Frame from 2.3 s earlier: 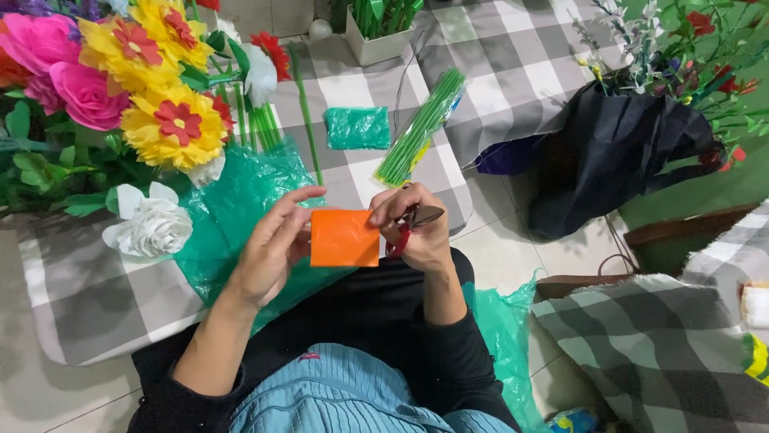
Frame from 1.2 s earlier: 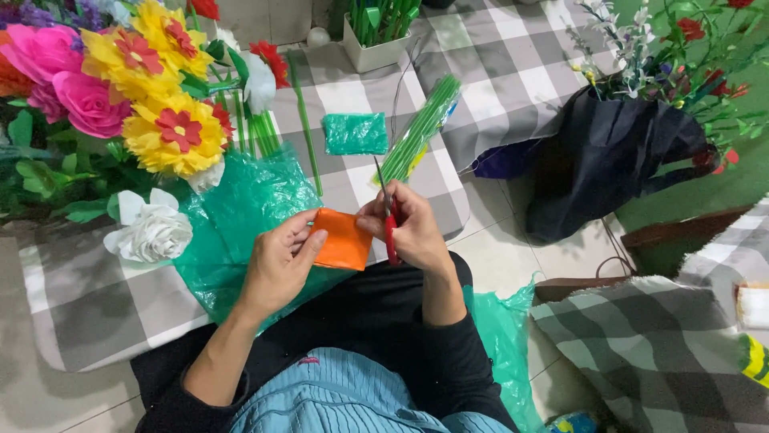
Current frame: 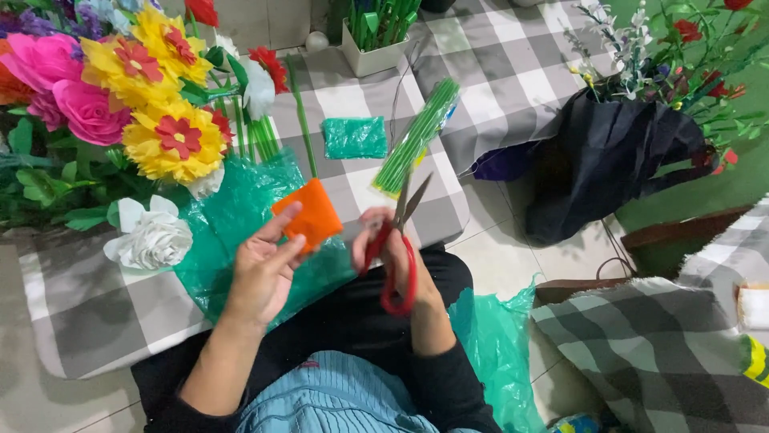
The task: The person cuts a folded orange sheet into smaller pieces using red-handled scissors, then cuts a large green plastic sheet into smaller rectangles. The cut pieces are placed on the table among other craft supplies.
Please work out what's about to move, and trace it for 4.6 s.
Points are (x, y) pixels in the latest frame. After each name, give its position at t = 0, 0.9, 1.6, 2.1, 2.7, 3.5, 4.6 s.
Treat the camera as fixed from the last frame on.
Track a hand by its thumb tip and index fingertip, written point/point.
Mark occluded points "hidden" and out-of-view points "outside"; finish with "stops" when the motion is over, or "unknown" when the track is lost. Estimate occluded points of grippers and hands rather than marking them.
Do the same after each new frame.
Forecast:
folded orange plastic sheet: (309, 215) (310, 215) (312, 227) (311, 229) (305, 231) (317, 229) (344, 136)
red-handled scissors: (398, 232) (360, 287) (364, 285) (355, 268) (348, 262) (373, 212) (373, 123)
left hand: (304, 239)/(298, 202) (304, 238)/(301, 204) (312, 254)/(302, 217) (312, 255)/(305, 221) (304, 261)/(299, 229) (316, 248)/(318, 220) (255, 270)/(250, 245)
right hand: (395, 228)/(362, 216) (384, 275)/(311, 300) (395, 272)/(335, 311) (391, 247)/(327, 291) (384, 240)/(325, 286) (333, 230)/(354, 210) (367, 137)/(380, 126)

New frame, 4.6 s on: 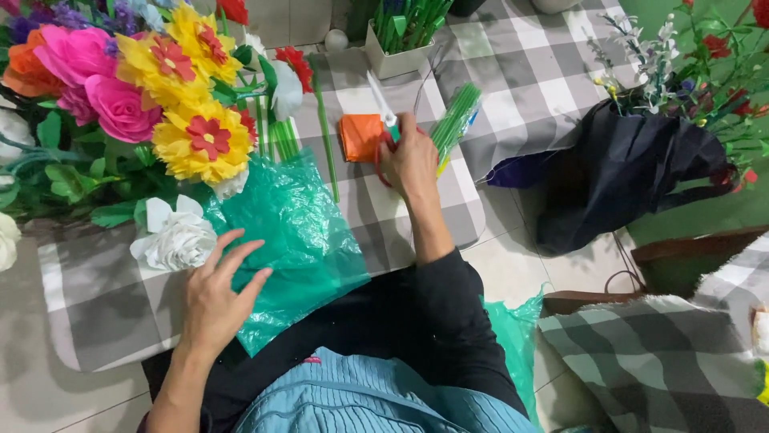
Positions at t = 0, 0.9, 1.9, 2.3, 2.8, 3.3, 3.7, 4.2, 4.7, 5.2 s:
red-handled scissors: (390, 125) (395, 219) (409, 270) (525, 236) (483, 227) (533, 232) (560, 254) (557, 275) (531, 221) (445, 213)
large green plastic sheet: (286, 247) (320, 251) (364, 261) (397, 236) (377, 240) (408, 235) (436, 251) (445, 280) (415, 253) (414, 244)
left hand: (266, 268)/(263, 244) (257, 242)/(257, 231) (334, 265)/(326, 238) (262, 227)/(234, 211) (258, 214)/(238, 182) (266, 217)/(257, 223) (268, 236)/(275, 214) (267, 246)/(272, 248) (297, 192)/(304, 177) (304, 178)/(312, 162)
right hand: (383, 139)/(397, 129) (385, 238)/(389, 216) (370, 303)/(389, 269) (485, 246)/(513, 231) (455, 235)/(474, 225) (492, 231)/(522, 231) (523, 257)/(546, 252) (530, 282)/(541, 277) (501, 224)/(518, 220) (439, 233)/(442, 210)

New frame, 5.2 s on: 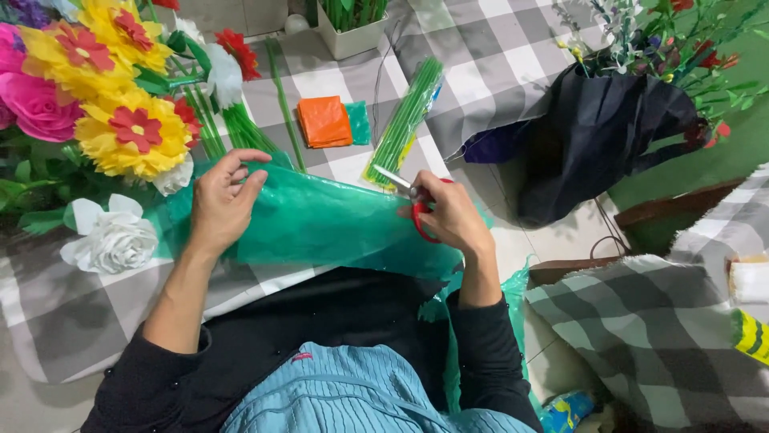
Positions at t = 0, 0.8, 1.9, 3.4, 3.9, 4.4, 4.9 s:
red-handled scissors: (416, 195) (390, 234) (376, 234) (409, 369) (385, 321) (384, 300) (383, 307)
large green plastic sheet: (342, 225) (325, 250) (308, 229) (291, 202) (289, 207) (281, 201) (282, 202)
left hand: (264, 172)/(271, 154) (300, 225)/(287, 207) (254, 280)/(231, 252) (322, 271)/(313, 251) (316, 266)/(310, 252) (317, 270)/(310, 270) (316, 272)/(310, 263)
right hand: (412, 216)/(412, 192) (364, 247)/(385, 233) (350, 243)/(373, 246) (426, 376)/(371, 372) (410, 322)/(347, 333) (411, 291)/(345, 309) (413, 294)/(353, 330)

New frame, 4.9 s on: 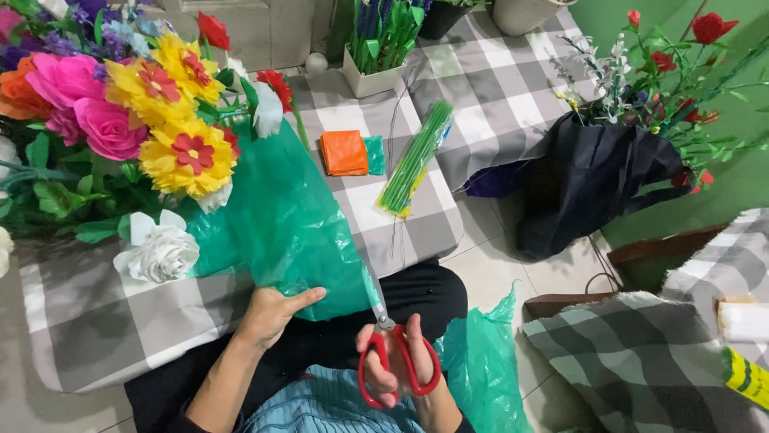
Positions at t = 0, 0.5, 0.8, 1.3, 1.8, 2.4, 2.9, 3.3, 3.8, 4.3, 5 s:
red-handled scissors: (388, 328) (383, 322) (380, 322) (382, 331) (382, 328) (380, 324) (377, 328) (379, 329) (372, 337) (379, 331) (379, 326)
left hand: (322, 292)/(316, 283) (316, 291)/(312, 271) (317, 296)/(314, 278) (321, 297)/(315, 274) (314, 296)/(307, 271) (313, 303)/(312, 285) (308, 300)/(271, 308) (307, 298)/(275, 305) (320, 303)/(318, 287) (318, 306)/(310, 301) (316, 311)/(314, 287)
right hand: (417, 317)/(358, 351) (410, 314)/(363, 348) (415, 310)/(353, 346) (414, 321)/(356, 355) (410, 319)/(365, 354) (422, 313)/(355, 346) (411, 320)/(365, 356) (410, 320)/(365, 358) (410, 336)/(346, 362) (421, 327)/(350, 357) (415, 313)/(359, 356)

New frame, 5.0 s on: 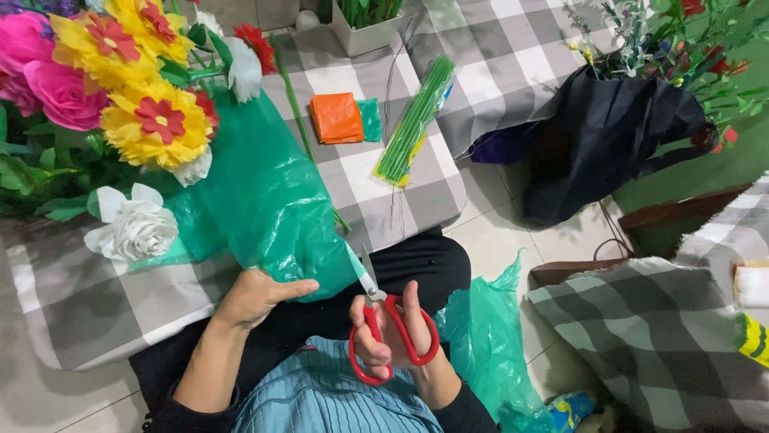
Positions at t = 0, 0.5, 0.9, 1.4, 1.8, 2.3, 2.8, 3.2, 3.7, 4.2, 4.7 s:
red-handled scissors: (379, 298) (378, 304) (377, 312) (376, 302) (372, 300) (372, 312) (371, 302) (367, 304) (371, 305) (375, 305) (371, 299)
right hand: (416, 285)/(359, 329) (419, 292)/(352, 331) (418, 301)/(354, 344) (413, 292)/(362, 331) (410, 288)/(355, 329) (401, 304)/(352, 337) (413, 288)/(340, 327) (404, 296)/(349, 330) (406, 296)/(354, 331) (420, 297)/(357, 338) (404, 291)/(352, 332)

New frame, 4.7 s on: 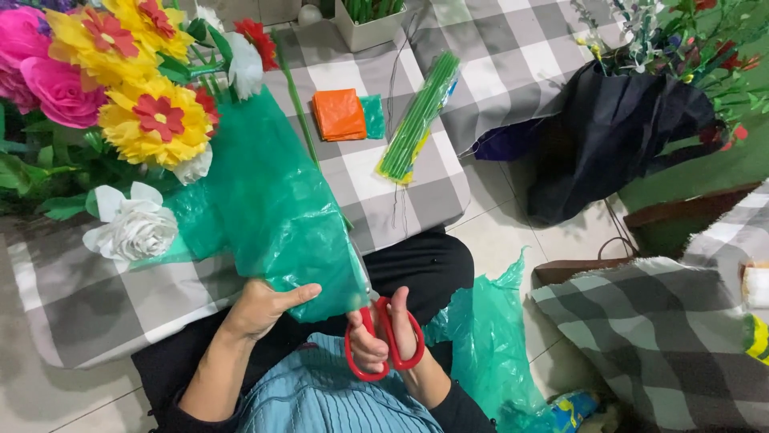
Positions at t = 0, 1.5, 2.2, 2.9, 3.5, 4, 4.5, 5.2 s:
red-handled scissors: (373, 298) (370, 291) (369, 290) (368, 269) (365, 260) (364, 249) (368, 237) (375, 223)
large green plastic sheet: (285, 207) (286, 212) (285, 217) (287, 226) (291, 235) (295, 244) (303, 262) (307, 275)
left hand: (317, 288)/(317, 263) (322, 301)/(322, 284) (320, 307)/(319, 280) (324, 315)/(323, 276) (319, 327)/(315, 286) (314, 340)/(315, 305) (307, 356)/(309, 322) (295, 377)/(292, 317)
right hand: (406, 290)/(354, 331) (416, 285)/(369, 345) (406, 284)/(375, 343) (408, 257)/(351, 301) (396, 248)/(348, 282) (395, 239)/(347, 272) (398, 231)/(354, 270) (399, 216)/(371, 266)

